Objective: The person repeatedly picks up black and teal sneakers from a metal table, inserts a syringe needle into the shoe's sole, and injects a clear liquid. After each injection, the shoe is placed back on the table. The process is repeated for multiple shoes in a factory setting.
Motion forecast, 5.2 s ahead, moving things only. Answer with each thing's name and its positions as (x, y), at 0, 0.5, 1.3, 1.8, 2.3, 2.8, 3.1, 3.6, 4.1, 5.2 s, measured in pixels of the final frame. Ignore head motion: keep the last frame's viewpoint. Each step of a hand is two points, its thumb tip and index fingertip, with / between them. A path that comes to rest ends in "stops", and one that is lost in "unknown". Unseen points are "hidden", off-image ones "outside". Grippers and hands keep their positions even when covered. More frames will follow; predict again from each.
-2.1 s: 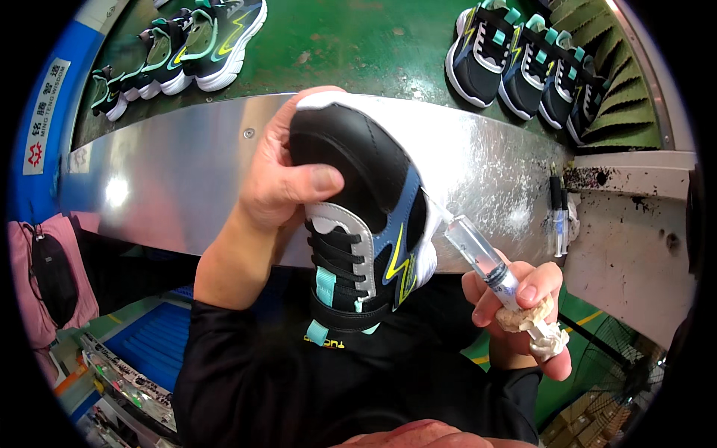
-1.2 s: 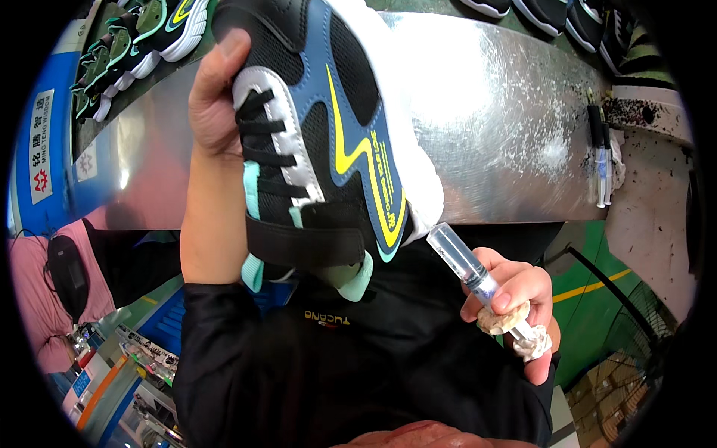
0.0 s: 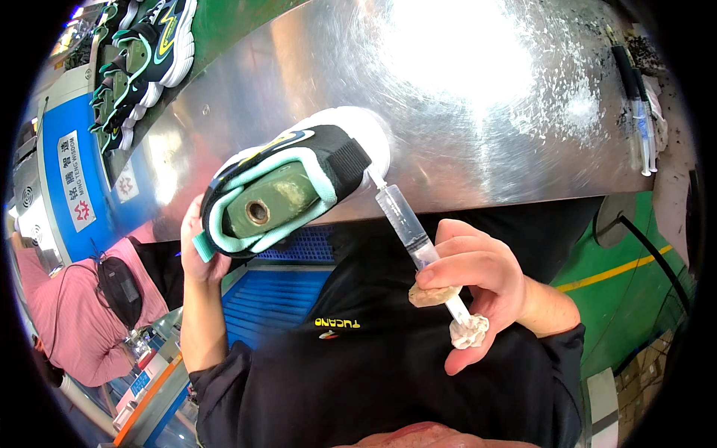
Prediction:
clear syringe with padded plunger: (419, 246) (420, 255) (442, 339) (522, 387) (518, 361) (500, 337) (541, 351) (537, 122) (545, 120) (594, 191)
black and teal sneaker: (291, 179) (311, 194) (304, 205) (355, 193) (383, 169) (380, 144) (352, 153) (276, 5) outside outside
black and teal sneaker: (162, 43) (162, 43) (162, 43) (162, 43) (162, 43) (162, 43) (162, 43) (162, 43) (162, 43) (289, 80)
left hand: (197, 213)/(216, 191) (278, 289)/(289, 225) (332, 308)/(368, 259) (420, 276)/(457, 253) (463, 247)/(495, 212) (471, 239)/(512, 201) (422, 257)/(464, 208) (254, 75)/(276, 48) outside/(242, 4) (193, 53)/(212, 39)
right hand: (447, 372)/(420, 276) (438, 375)/(418, 287) outside/(437, 374) outside/(497, 433) (445, 434)/(481, 393) (448, 374)/(468, 355) (460, 383)/(501, 371) (483, 198)/(529, 124) (483, 202)/(538, 122) (567, 286)/(597, 172)

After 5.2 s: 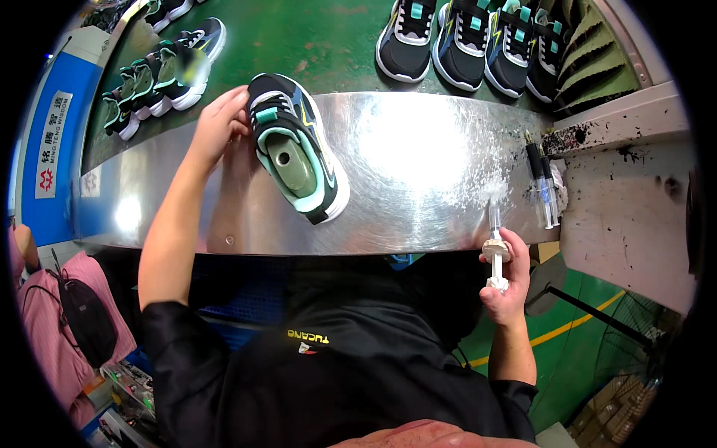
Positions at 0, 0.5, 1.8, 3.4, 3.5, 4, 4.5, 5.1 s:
clear syringe with padded plunger: (496, 237) (478, 236) (431, 220) (416, 288) (411, 287) (387, 266) (383, 268) (371, 288)
black and teal sneaker: (297, 146) (300, 180) (288, 185) (306, 198) (295, 195) (276, 213) (299, 231) (298, 235)
left hand: (242, 94)/(253, 89) (273, 137)/(291, 89) (271, 172)/(286, 98) (246, 104)/(259, 102) (228, 122)/(244, 121) (195, 225)/(205, 202) (264, 304)/(274, 257) (291, 319)/(315, 278)
right hand: (481, 295)/(501, 229) (548, 364)/(498, 251) (558, 351)/(457, 242) (477, 367)/(425, 304) (467, 367)/(420, 302) (411, 359)/(389, 283) (406, 368)/(387, 285) (395, 384)/(369, 307)

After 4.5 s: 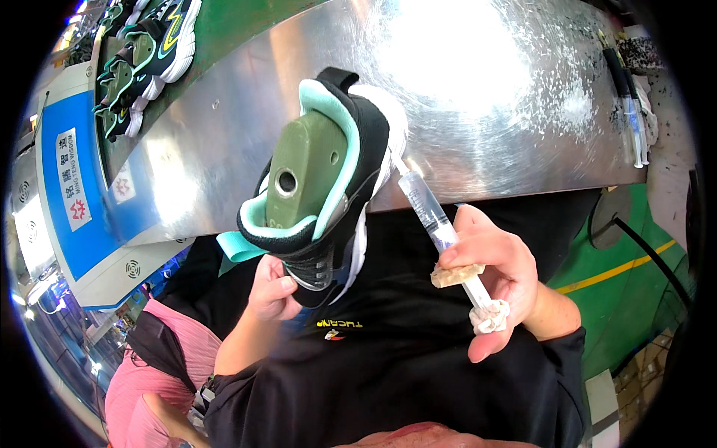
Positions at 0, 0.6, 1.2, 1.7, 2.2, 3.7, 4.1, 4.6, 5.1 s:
clear syringe with padded plunger: (440, 231) (424, 265) (467, 342) (538, 364) (516, 328) (551, 216) (456, 206) (410, 202) (395, 200)
black and teal sneaker: (323, 185) (320, 192) (324, 205) (377, 189) (386, 163) (320, 178) (338, 176) (369, 179) (376, 182)
left hand: (296, 283)/(305, 217) (331, 295)/(359, 235) (355, 296)/(383, 264) (440, 263)/(470, 234) (474, 225)/(499, 196) (386, 267)/(415, 234) (387, 269)/(419, 279) (422, 272)/(439, 292) (429, 272)/(444, 290)
right hand: (468, 371)/(446, 259) (450, 394)/(421, 298) outside/(464, 381) outside/(516, 413) (466, 380)/(485, 355) (566, 386)/(570, 223) (568, 437)/(473, 234) (529, 426)/(408, 226) (485, 411)/(395, 222)

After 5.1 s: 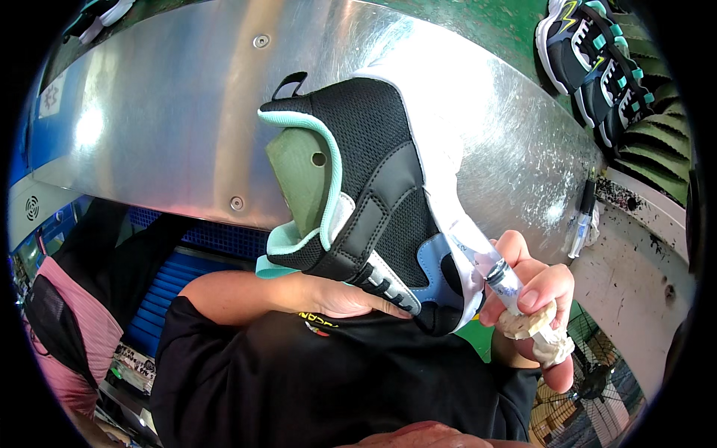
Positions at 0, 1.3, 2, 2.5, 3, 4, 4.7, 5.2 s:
clear syringe with padded plunger: (500, 277) (546, 213) (540, 222) (543, 251) (545, 276) (615, 312) (587, 279) (552, 268)
black and teal sneaker: (375, 207) (556, 18) stops
black and teal sneaker: outside outside outside (348, 85) (398, 89) (456, 208) (419, 173) (401, 158)
left hand: (405, 303)/(413, 320) (521, 18)/(501, 24) unknown
right hand: (555, 391)/(527, 303) (496, 260)/(544, 216) (490, 264)/(538, 218) (499, 303)/(538, 250) (523, 337)/(542, 264) unknown

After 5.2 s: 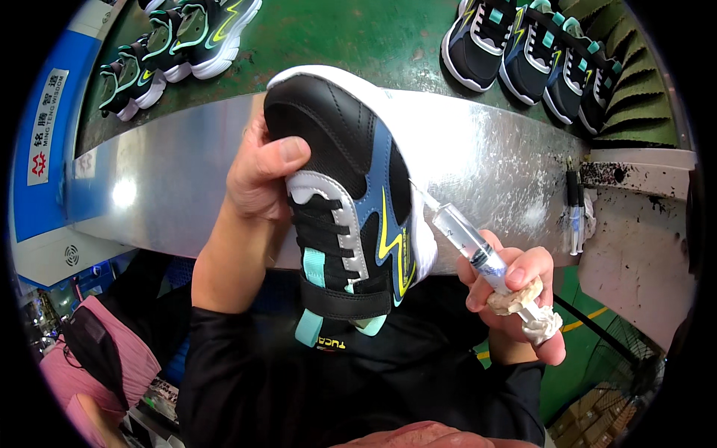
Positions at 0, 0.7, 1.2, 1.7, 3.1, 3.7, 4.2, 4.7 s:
clear syringe with padded plunger: (483, 260) (463, 305) (456, 305) (429, 290) (437, 347) (500, 377) (481, 359) (471, 346)
black and teal sneaker: (350, 202) (344, 198) (326, 195) (285, 215) (326, 242) (381, 234) (393, 213) (398, 195)
left hand: (299, 149)/(329, 92) (280, 96)/(299, 100) (258, 95)/(266, 107) (202, 197)/(206, 174) (341, 341)/(367, 305) (423, 307)/(452, 284) (452, 285)/(468, 267) (457, 275)/(481, 254)
right hand: (562, 368)/(513, 280) (520, 391)/(477, 323) (502, 385)/(467, 323) (451, 382)/(434, 312) (467, 439)/(442, 369) outside/(493, 405) (441, 409)/(462, 379) (433, 379)/(452, 361)

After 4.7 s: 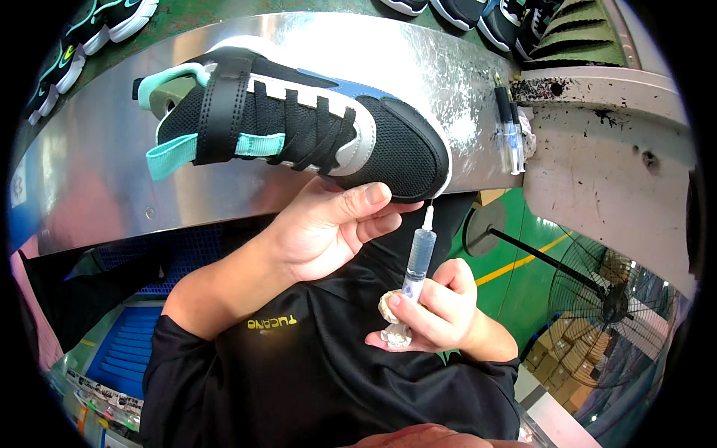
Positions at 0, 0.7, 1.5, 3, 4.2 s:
clear syringe with padded plunger: (414, 278) (446, 209) (460, 164) (340, 179) (405, 224)
black and teal sneaker: (300, 121) (222, 180) (225, 180) (257, 183) (244, 176)
left hand: (374, 187)/(401, 163) (250, 280)/(273, 226) (270, 273)/(290, 231) (298, 273)/(335, 264) (304, 262)/(322, 247)
right hand: (379, 325)/(394, 299) (397, 273)/(442, 210) (436, 226)/(463, 157) (510, 282)/(355, 186) (533, 307)/(435, 233)

